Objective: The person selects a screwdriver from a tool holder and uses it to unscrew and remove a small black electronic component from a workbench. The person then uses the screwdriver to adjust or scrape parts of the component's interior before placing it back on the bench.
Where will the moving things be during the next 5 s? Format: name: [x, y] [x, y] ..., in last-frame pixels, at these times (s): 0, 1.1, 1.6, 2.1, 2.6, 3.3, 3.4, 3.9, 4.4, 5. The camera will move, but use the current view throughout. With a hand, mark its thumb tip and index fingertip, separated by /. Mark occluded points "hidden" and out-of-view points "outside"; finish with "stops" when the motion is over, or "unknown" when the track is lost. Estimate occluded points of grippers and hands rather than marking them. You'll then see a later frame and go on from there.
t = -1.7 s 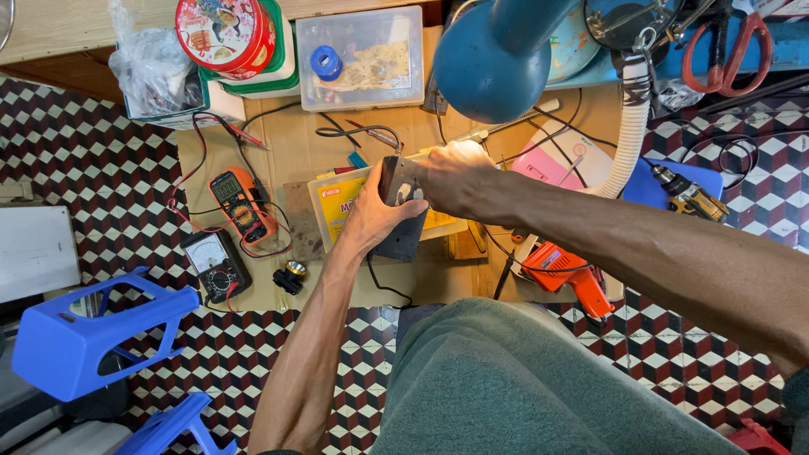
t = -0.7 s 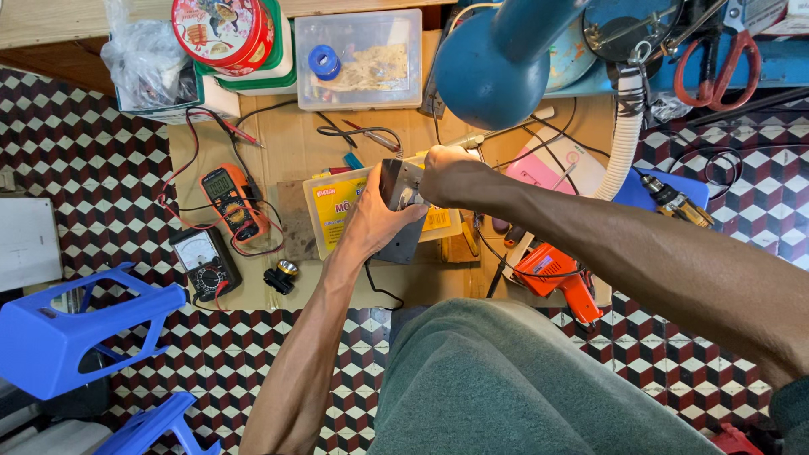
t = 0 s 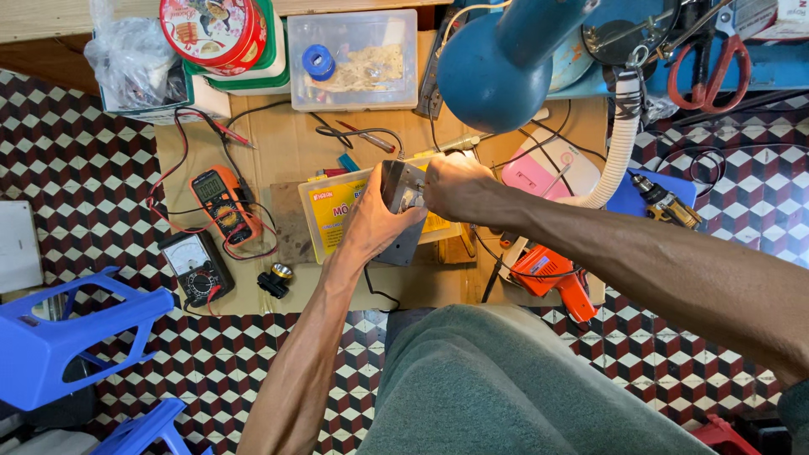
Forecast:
black power adapter with worn label: [401, 212] [396, 218] [399, 215] [387, 211] [382, 210] [382, 210] [382, 210] [382, 210] [382, 210] [374, 206]
yellow-handled screwdriver: [427, 187] [433, 193] [456, 217] [467, 232] [474, 224] [477, 230] [477, 230] [478, 217] [480, 225] [440, 232]
left hand: [424, 211]/[397, 171] [417, 214]/[382, 173] [420, 207]/[391, 174] [404, 204]/[377, 196] [431, 196]/[424, 183] [466, 191]/[462, 177] [466, 191]/[462, 176] [465, 192]/[459, 175] [465, 212]/[460, 200] [398, 251]/[340, 229]
right hand: [429, 188]/[442, 196] [433, 203]/[440, 204] [457, 223]/[452, 212] [471, 211]/[453, 203] [478, 211]/[458, 206] [472, 221]/[465, 208] [471, 220]/[467, 207] [470, 225]/[475, 211] [485, 236]/[480, 227] [442, 247]/[433, 222]

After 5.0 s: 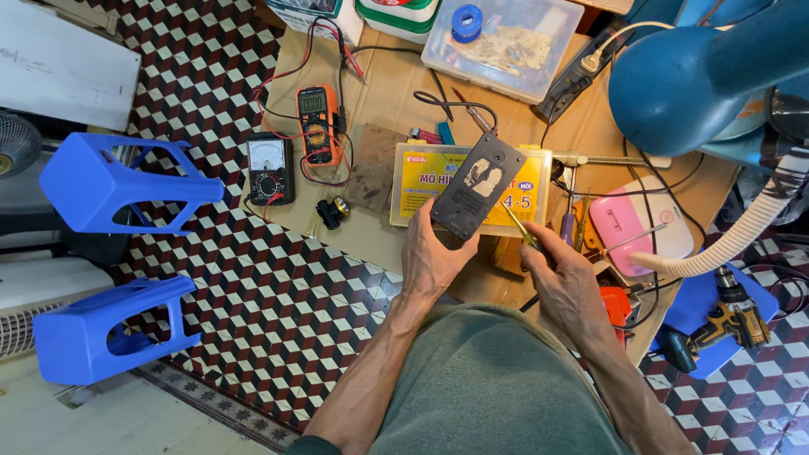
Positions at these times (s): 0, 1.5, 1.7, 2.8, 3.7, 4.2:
black power adapter with worn label: [478, 187] [490, 176] [480, 173] [480, 177] [498, 183] [506, 181]
yellow-handled screwdriver: [528, 238] [530, 234] [528, 236] [509, 219] [519, 231] [502, 236]
left hand: [478, 238]/[434, 195] [487, 220]/[461, 192] [487, 218]/[452, 190] [486, 222]/[447, 187] [502, 196]/[470, 166] [523, 192]/[505, 150]
right hand: [526, 251]/[524, 226] [524, 234]/[525, 229] [519, 234]/[522, 232] [499, 217]/[513, 218] [527, 232]/[513, 228] [504, 232]/[490, 248]

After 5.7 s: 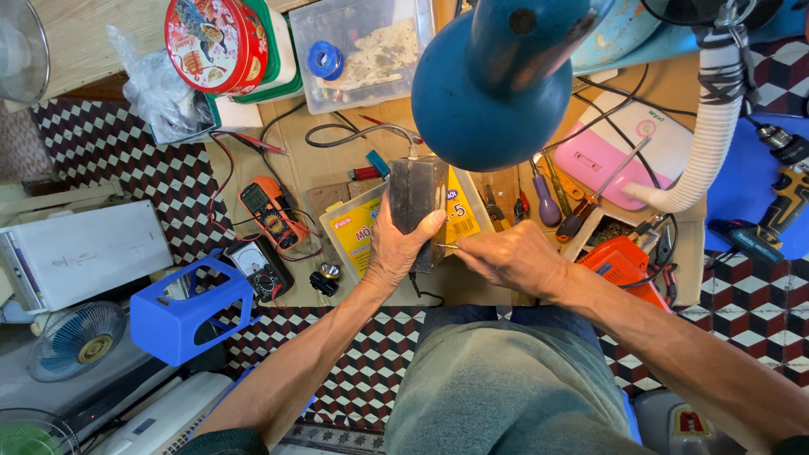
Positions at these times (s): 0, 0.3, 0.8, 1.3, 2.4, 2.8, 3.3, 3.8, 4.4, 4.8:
black power adapter with worn label: [417, 211] [418, 215] [403, 205] [394, 206] stops
yellow-handled screwdriver: [463, 249] [466, 252] [461, 248] [451, 239] [456, 240] [442, 238] [429, 237] [427, 236] [424, 238] [423, 241]
left hand: [442, 214]/[415, 178] [439, 216]/[412, 179] [386, 203]/[392, 182] [376, 209]/[379, 187] stops
right hand: [464, 257]/[470, 254] [459, 261]/[458, 257] [463, 251]/[454, 252] [455, 251]/[450, 226] [449, 249]/[452, 240] [432, 243]/[442, 235] [425, 247]/[440, 234] [423, 247]/[436, 229] [424, 255]/[429, 238] [429, 263]/[435, 246]

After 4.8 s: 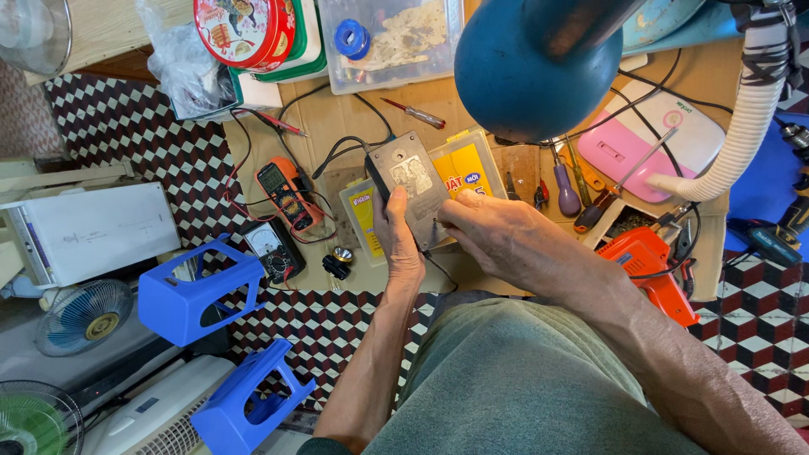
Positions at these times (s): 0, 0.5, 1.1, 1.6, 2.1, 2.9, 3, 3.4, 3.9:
black power adapter with worn label: [411, 191] [410, 191] [411, 190] [415, 189] [414, 187] [413, 186] [405, 186] [388, 178] [388, 178]
yellow-handled screwdriver: [446, 221] [447, 221] [452, 222] [499, 221] [494, 224] [489, 221] [502, 222] [489, 216] [491, 225]
left hand: [395, 193]/[393, 172] [395, 193]/[394, 173] [396, 193]/[397, 175] [398, 190]/[398, 172] [398, 188]/[393, 169] [394, 187]/[391, 171] [385, 189]/[369, 173] [447, 216]/[450, 195] [469, 202]/[465, 178]
right hand: [452, 243]/[458, 226] [460, 250]/[461, 230] [458, 244]/[467, 225] [491, 232]/[496, 218] [491, 230]/[492, 219] [490, 237]/[487, 220] [497, 234]/[495, 215] [519, 226]/[503, 216] [508, 248]/[494, 239]

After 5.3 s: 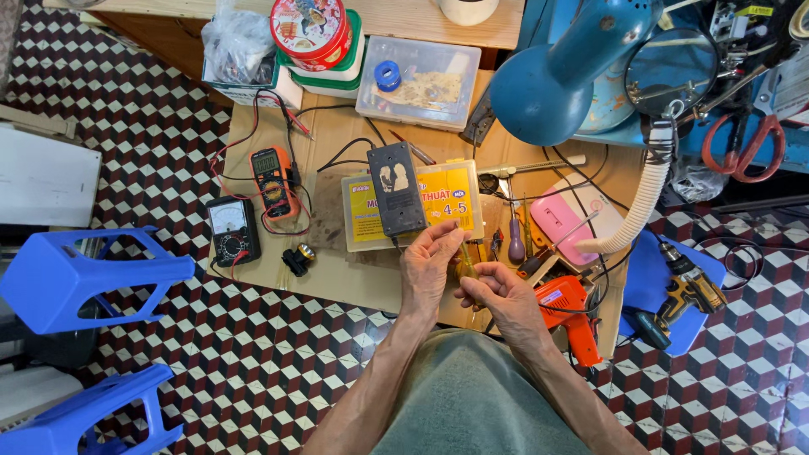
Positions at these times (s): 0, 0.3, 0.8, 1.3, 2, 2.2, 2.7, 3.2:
black power adapter with worn label: [396, 188] [396, 188] [409, 190] [392, 199] [289, 270] stops
yellow-handled screwdriver: [466, 262] [465, 263] [473, 214] [463, 213] [407, 225] hidden hidden hidden
left hand: [455, 234]/[455, 224] [453, 235]/[453, 225] [413, 215]/[405, 209] [434, 226]/[384, 180] [365, 224]/[306, 176] [379, 225]/[319, 171] [388, 225]/[330, 172] [401, 228]/[356, 176]
right hand: [473, 282]/[470, 273] [468, 281]/[467, 274] [468, 223]/[480, 223] [457, 222]/[473, 209] [403, 231]/[436, 170] [395, 234]/[424, 169] [404, 235]/[435, 171] [410, 241]/[445, 179]

